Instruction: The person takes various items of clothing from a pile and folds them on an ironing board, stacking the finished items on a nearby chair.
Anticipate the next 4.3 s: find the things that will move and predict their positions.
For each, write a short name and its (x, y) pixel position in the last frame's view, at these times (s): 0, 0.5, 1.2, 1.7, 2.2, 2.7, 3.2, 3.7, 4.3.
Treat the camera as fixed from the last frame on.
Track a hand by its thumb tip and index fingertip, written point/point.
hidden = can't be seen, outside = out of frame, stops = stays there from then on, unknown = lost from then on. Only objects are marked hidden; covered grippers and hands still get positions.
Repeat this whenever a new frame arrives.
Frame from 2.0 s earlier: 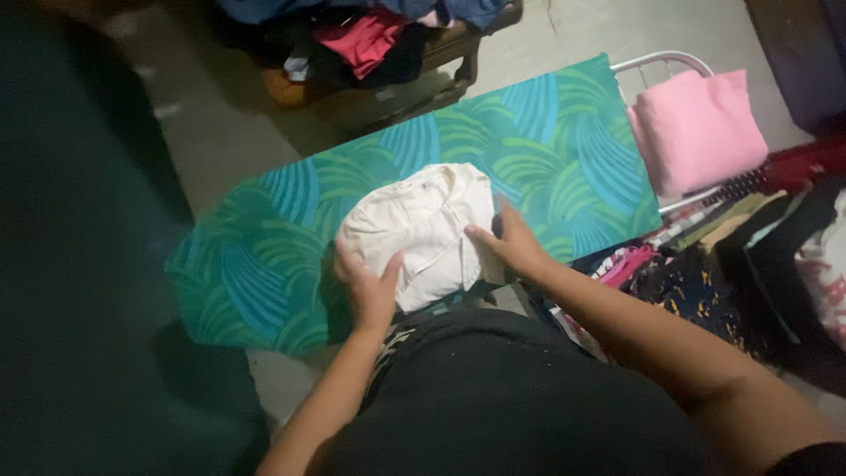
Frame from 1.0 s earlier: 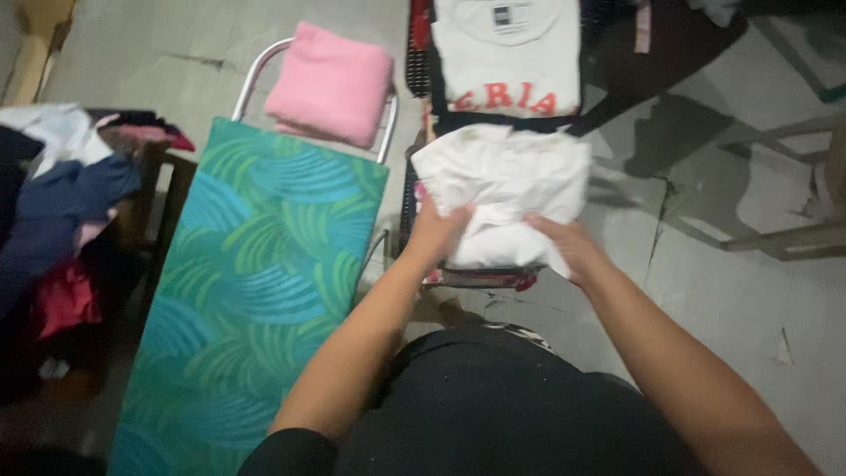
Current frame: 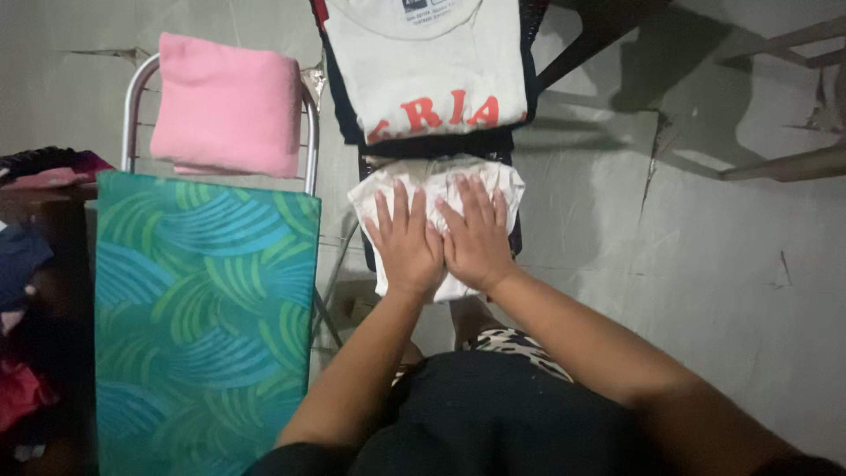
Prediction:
folded white shorts: (438, 218) (437, 208) (430, 219) (431, 220) (405, 129) stops
left hand: (432, 229)/(421, 192) (433, 223)/(421, 189) (426, 225)/(411, 191) (411, 279)/(383, 248) (180, 378)/(149, 377) (44, 440)/(34, 440) outside outside outside
right hand: (445, 235)/(438, 202) (448, 231)/(438, 194) (438, 230)/(426, 196) (404, 267)/(392, 243) (250, 324)/(227, 305) (207, 327)/(157, 307) (210, 338)/(152, 314) (209, 345)/(151, 320) outside

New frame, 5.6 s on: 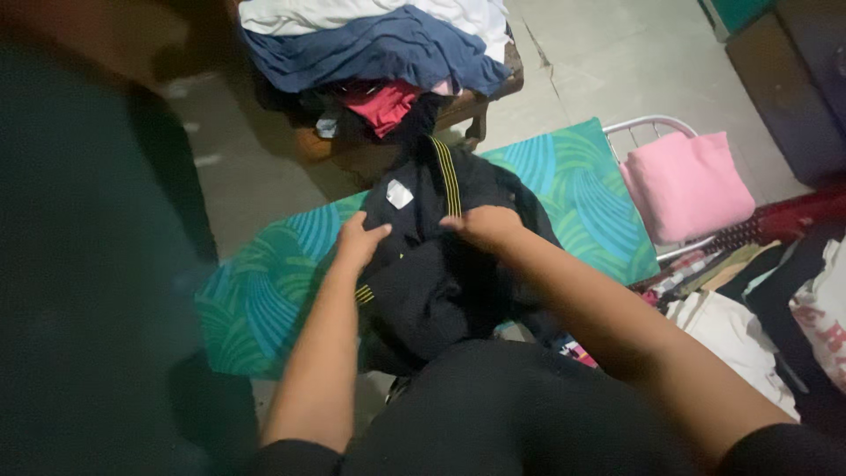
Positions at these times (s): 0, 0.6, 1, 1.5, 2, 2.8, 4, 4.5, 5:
black shorts with yellow stripes: (443, 264) (432, 258) (435, 258) (331, 131) (418, 196) (435, 159) (438, 176) (451, 245) (444, 155)
left hand: (387, 222)/(366, 211) (368, 229)/(357, 219) (365, 242)/(346, 230) (123, 148)/(121, 102) (311, 270)/(295, 223) (269, 208)/(272, 191) (215, 223)/(174, 184) (203, 133)/(182, 112) (452, 184)/(433, 177)
right hand: (445, 226)/(472, 228) (430, 223)/(444, 228) (445, 252)/(459, 242) (647, 27)/outside (555, 238)/(561, 219) (626, 119)/(611, 79) (692, 171)/(700, 127) (726, 109)/(721, 98) (457, 201)/(469, 156)

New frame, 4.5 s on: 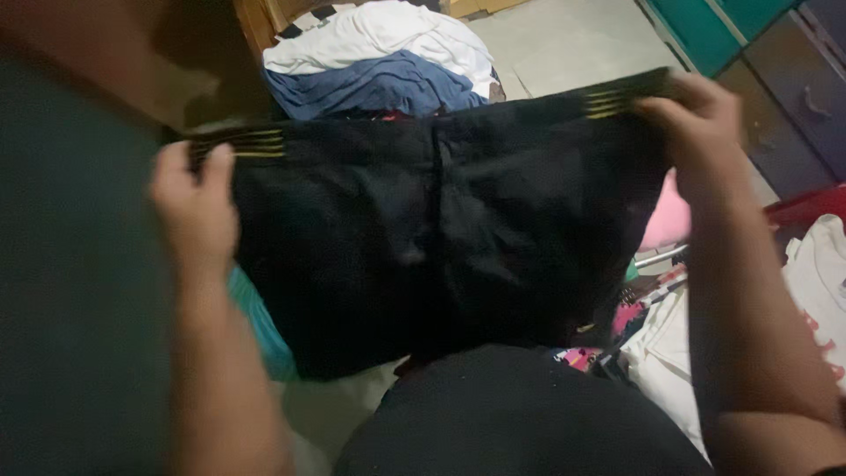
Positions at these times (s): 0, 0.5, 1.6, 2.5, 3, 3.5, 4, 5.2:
black shorts with yellow stripes: (434, 231) (420, 151) (399, 186) (413, 286) (411, 295) (402, 299) (406, 298) (420, 289)
left hand: (220, 148)/(202, 135) (428, 172)/(412, 170) (235, 138)/(235, 143) (322, 345)/(309, 323) (435, 280)/(446, 260) (429, 279)/(438, 257) (425, 290)/(434, 263) (402, 269)/(393, 256)
right hand: (644, 101)/(640, 94) (434, 188)/(440, 149) (524, 147)/(516, 136) (487, 293)/(494, 276) (474, 229)/(464, 214) (471, 283)/(471, 260) (480, 263)/(487, 256) (455, 296)/(461, 265)

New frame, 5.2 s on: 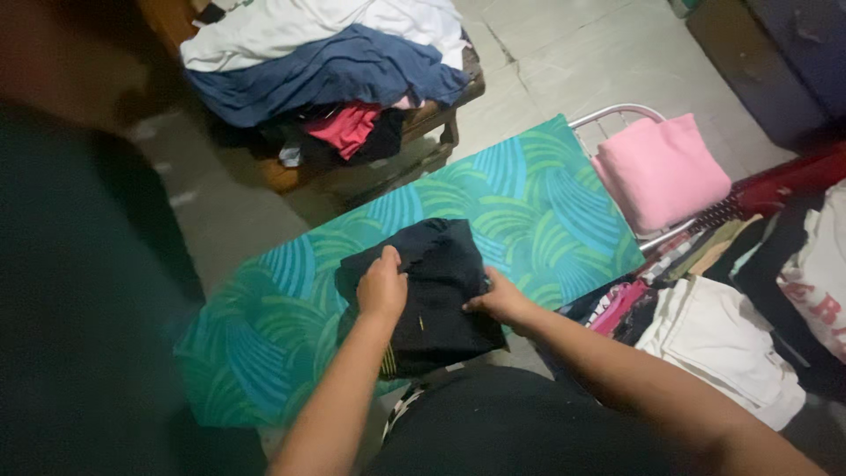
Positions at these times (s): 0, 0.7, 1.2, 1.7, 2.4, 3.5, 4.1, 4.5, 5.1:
black shorts with yellow stripes: (426, 297) (453, 258) (447, 272) (767, 372) (695, 371) (725, 303) stops
white T-shirt with green print: (324, 22) (324, 22) (324, 22) (324, 22) (324, 22) (324, 22) (349, 27) (445, 72) (510, 131)
left hand: (404, 276)/(394, 262) (410, 269)/(391, 244) (426, 298)/(412, 282) (705, 357)/(696, 316) (641, 369)/(639, 336) (301, 105)/(293, 99) (301, 17)/(298, 1) (382, 43)/(373, 3) (212, 139)/(193, 122)
right hand: (465, 304)/(470, 266) (504, 317)/(501, 277) (498, 309)/(494, 294) (779, 469)/(777, 447) (733, 449)/(749, 438) (473, 256)/(463, 210) (456, 219)/(464, 177) outside outside/(814, 75)

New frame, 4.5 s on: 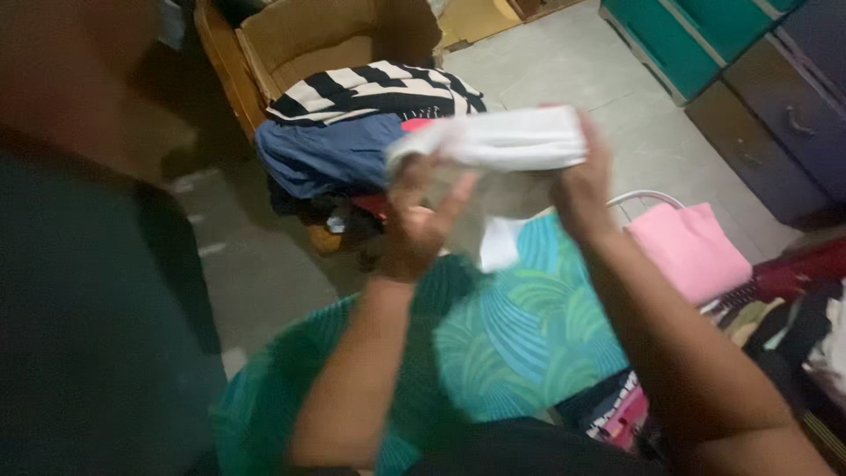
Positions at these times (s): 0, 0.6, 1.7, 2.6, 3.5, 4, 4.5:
white T-shirt with green print: (489, 165) (566, 233) (469, 318) (467, 328) (471, 114) (533, 173) (467, 312)
left hand: (473, 179)/(463, 143) (358, 319)/(344, 306) (397, 402)/(388, 391) (380, 354)/(364, 338) (170, 164)/(176, 156) (465, 425)/(449, 368) outside
right hand: (555, 129)/(544, 112) outside (575, 376)/(572, 359) (565, 311)/(563, 296) (830, 98)/(817, 90) outside (365, 147)/(365, 149)

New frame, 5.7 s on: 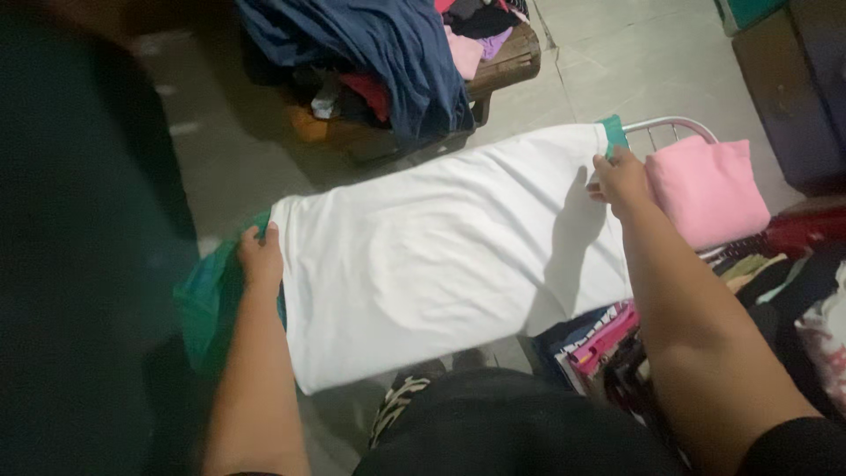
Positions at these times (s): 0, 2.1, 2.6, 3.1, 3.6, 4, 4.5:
white T-shirt with green print: (447, 258) (389, 135) (392, 160) (450, 263) (439, 269) (433, 248) (433, 243)
left hand: (276, 228)/(265, 226) (33, 96)/(58, 103) (42, 258)/(76, 249) (289, 413)/(289, 416) (260, 391)/(256, 379) (241, 292)/(247, 290) (277, 262)/(276, 255)
right hand: (593, 159)/(601, 154) (728, 69)/(736, 66) (788, 169)/(780, 154) (667, 315)/(651, 306) (656, 302)/(642, 291) (619, 228)/(615, 223) (550, 232)/(547, 210)

